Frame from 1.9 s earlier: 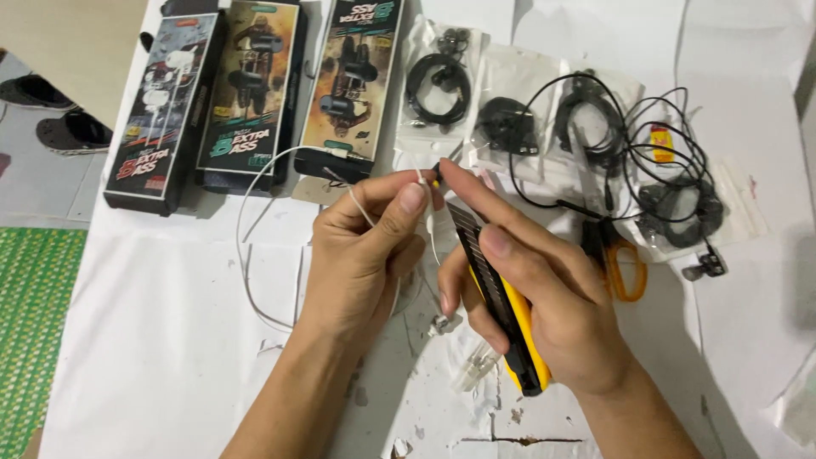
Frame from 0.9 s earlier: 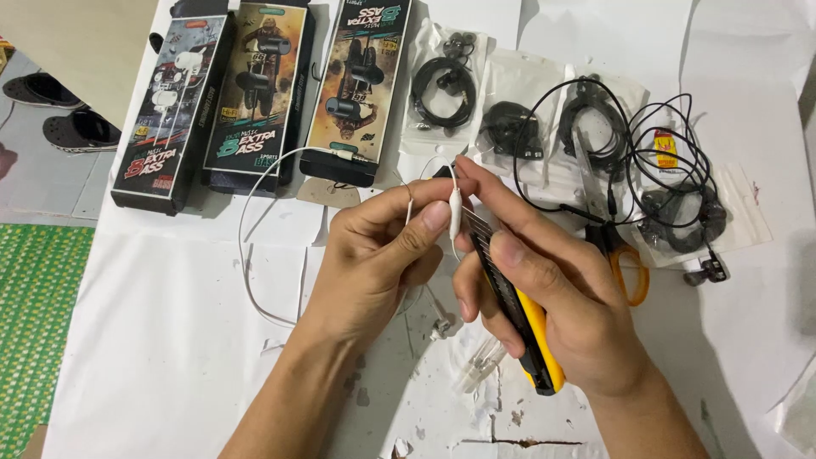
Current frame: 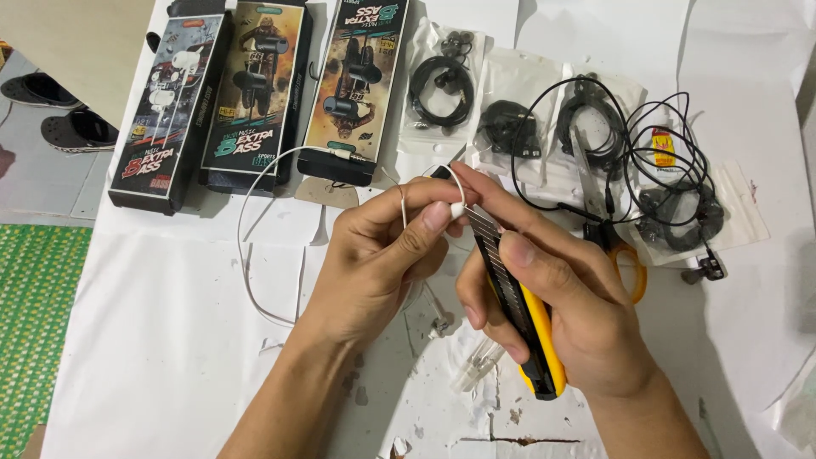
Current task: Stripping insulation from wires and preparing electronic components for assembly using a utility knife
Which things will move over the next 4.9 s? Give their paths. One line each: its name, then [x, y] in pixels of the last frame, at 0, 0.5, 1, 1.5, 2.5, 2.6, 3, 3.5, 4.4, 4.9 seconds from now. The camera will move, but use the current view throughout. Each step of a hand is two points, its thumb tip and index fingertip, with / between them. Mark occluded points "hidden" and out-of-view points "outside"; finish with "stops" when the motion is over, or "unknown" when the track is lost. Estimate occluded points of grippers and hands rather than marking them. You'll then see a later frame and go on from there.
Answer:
white wired earphones: [456, 209] [458, 212] [461, 210] [463, 203] [444, 190] [446, 188] [469, 209] [487, 218] [484, 215] [481, 222]
yellow and black utility knife: [523, 316] [522, 316] [516, 320] [515, 307] [536, 324] [559, 299] [531, 244] [551, 301] stops
left hand: [443, 214]/[463, 199] [442, 215]/[464, 199] [448, 216]/[462, 194] [459, 220]/[459, 194] [435, 200]/[442, 179] [437, 198]/[446, 177] [458, 212]/[469, 192] [486, 237]/[499, 211] [479, 220]/[501, 226] [479, 227]/[495, 227]
right hand: [517, 247]/[466, 167] [513, 250]/[466, 173] [505, 245]/[459, 172] [497, 238]/[471, 164] [502, 234]/[444, 213] [524, 221]/[484, 207] [505, 233]/[525, 174] [504, 220]/[492, 195] [489, 232]/[484, 199] [501, 231]/[500, 222]

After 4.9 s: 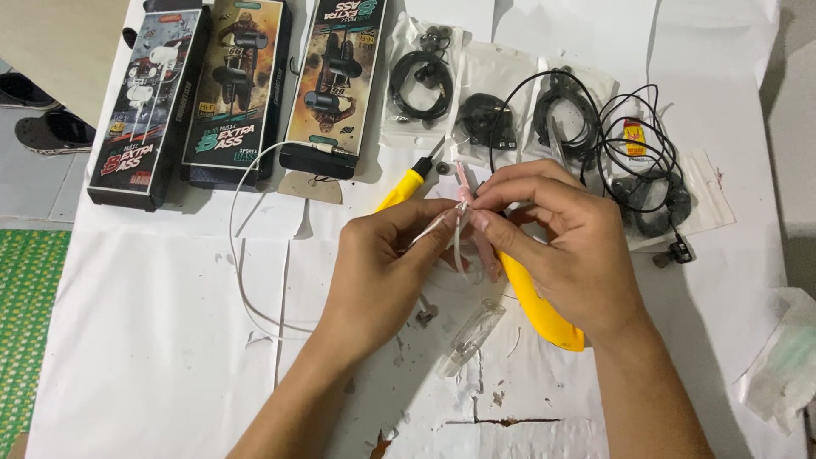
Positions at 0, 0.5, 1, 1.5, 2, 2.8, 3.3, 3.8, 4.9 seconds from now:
left hand: [457, 214]/[474, 215] [403, 224]/[422, 193] [428, 201]/[434, 225] [442, 210]/[449, 226] [448, 216]/[463, 216] [452, 219]/[469, 218] [447, 223]/[469, 216] [463, 229]/[471, 221] [460, 233]/[467, 215]

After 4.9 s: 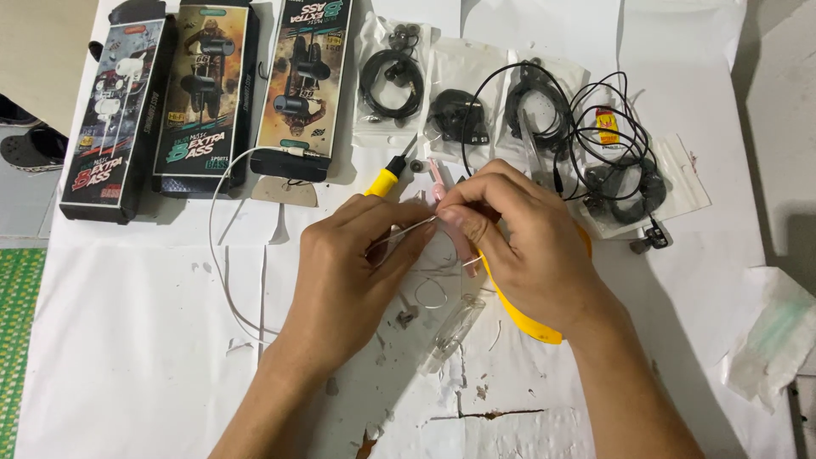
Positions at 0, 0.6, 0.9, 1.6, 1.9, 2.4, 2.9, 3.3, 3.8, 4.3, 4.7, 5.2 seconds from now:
white wired earphones: [427, 221] [431, 222] [434, 220] [430, 218] [429, 213] [429, 208] [425, 205] [436, 213] [425, 219] [399, 216] [420, 209] [426, 211]
left hand: [428, 231]/[434, 212] [432, 232]/[438, 217] [435, 229]/[442, 218] [430, 227]/[438, 219] [425, 220]/[427, 217] [422, 219]/[427, 220] [417, 218]/[417, 217] [423, 222]/[430, 202] [407, 219]/[409, 212] [386, 206]/[382, 199] [408, 214]/[409, 206] [410, 223]/[417, 216]
right hand: [455, 205]/[453, 214] [454, 209]/[459, 232] [454, 210]/[460, 235] [467, 207]/[448, 248] [433, 260]/[431, 200] [454, 210]/[439, 202] [440, 212]/[436, 206] [452, 218]/[434, 216] [445, 222]/[434, 233] [421, 220]/[418, 214] [425, 214]/[430, 206] [440, 230]/[433, 199]

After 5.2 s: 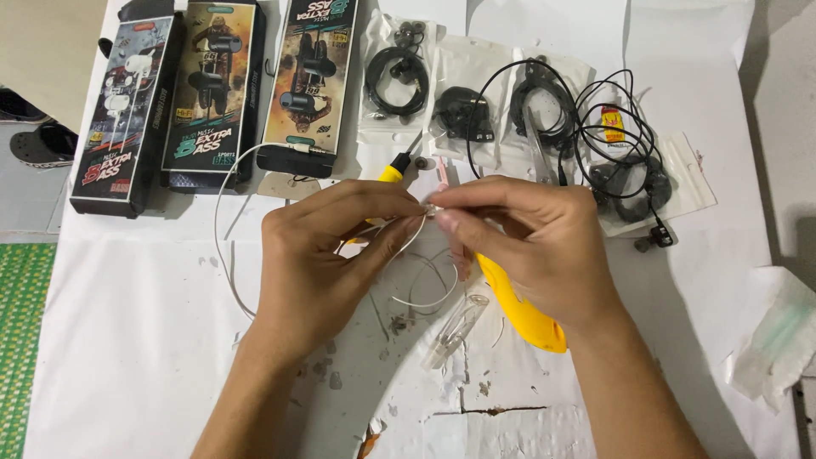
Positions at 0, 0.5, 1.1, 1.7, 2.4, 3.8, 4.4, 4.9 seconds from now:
left hand: [414, 221]/[421, 214] [418, 227]/[419, 213] [417, 233]/[417, 217] [406, 243]/[417, 210] [407, 238]/[422, 207] [409, 212]/[423, 199] [423, 230]/[422, 225] [414, 222]/[418, 212]
right hand: [443, 228]/[437, 198] [431, 227]/[428, 197] [449, 231]/[436, 192] [458, 222]/[445, 197] [462, 216]/[466, 187] [458, 207]/[456, 187] [447, 214]/[445, 199] [452, 216]/[451, 195]

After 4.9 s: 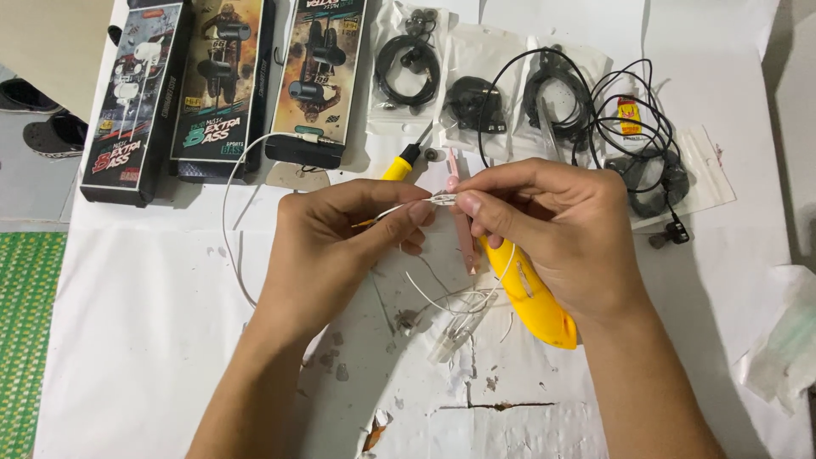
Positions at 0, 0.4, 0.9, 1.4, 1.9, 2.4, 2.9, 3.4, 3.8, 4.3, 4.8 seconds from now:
white wired earphones: [442, 199] [443, 212] [441, 222] [437, 237] [405, 230] [427, 208] [428, 201] [427, 210] [424, 216] [441, 217] [438, 205]
slim pink tool: [463, 226] [463, 226] [463, 226] [463, 226] [463, 226] [463, 226] [426, 246] stops
left hand: [425, 213]/[429, 203] [421, 222]/[436, 217] [425, 228]/[437, 223] [424, 244]/[433, 258] [386, 243]/[395, 266] [397, 230]/[407, 237] [419, 216]/[419, 183] [399, 222]/[405, 233] [391, 227]/[397, 244] [415, 221]/[413, 249] [405, 236]/[416, 244]
right hand: [464, 208]/[463, 186] [466, 226]/[462, 203] [462, 232]/[458, 212] [464, 252]/[453, 219] [438, 213]/[415, 200] [469, 187]/[457, 161] [424, 220]/[417, 239] [454, 222]/[450, 216] [458, 225]/[449, 212] [483, 213]/[454, 202] [451, 211]/[449, 181]

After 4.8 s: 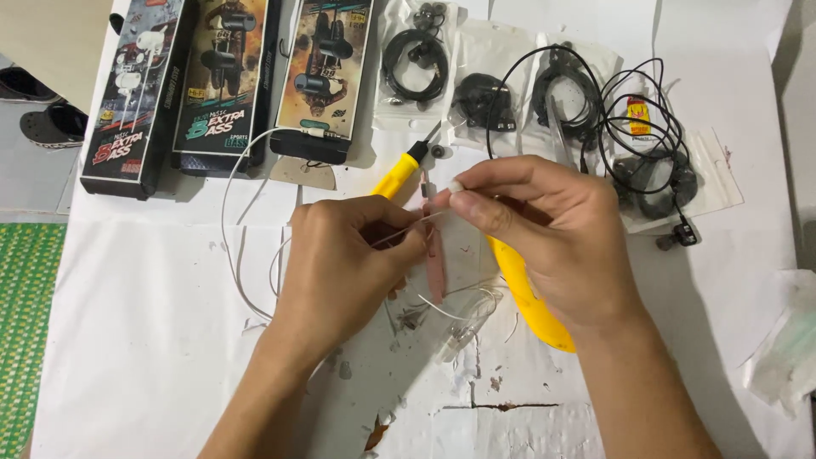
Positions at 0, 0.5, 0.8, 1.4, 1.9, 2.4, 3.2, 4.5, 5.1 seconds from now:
white wired earphones: [446, 204] [435, 192] [433, 193] [437, 188] [446, 190] [422, 198] [433, 202] [428, 171] [413, 177]
left hand: [411, 235]/[422, 242] [414, 196]/[422, 193] [414, 198]/[418, 193] [424, 205]/[422, 186] [422, 211]/[420, 191] [414, 204]/[414, 230] [413, 216]/[417, 232] [407, 200]/[427, 203] [400, 189]/[411, 202]
right hand: [460, 210]/[458, 180] [450, 208]/[449, 181] [444, 199]/[444, 192] [448, 196]/[443, 193] [451, 193]/[457, 190] [436, 225]/[439, 198] [464, 222]/[454, 203] [465, 221]/[457, 205] [439, 326]/[438, 319]

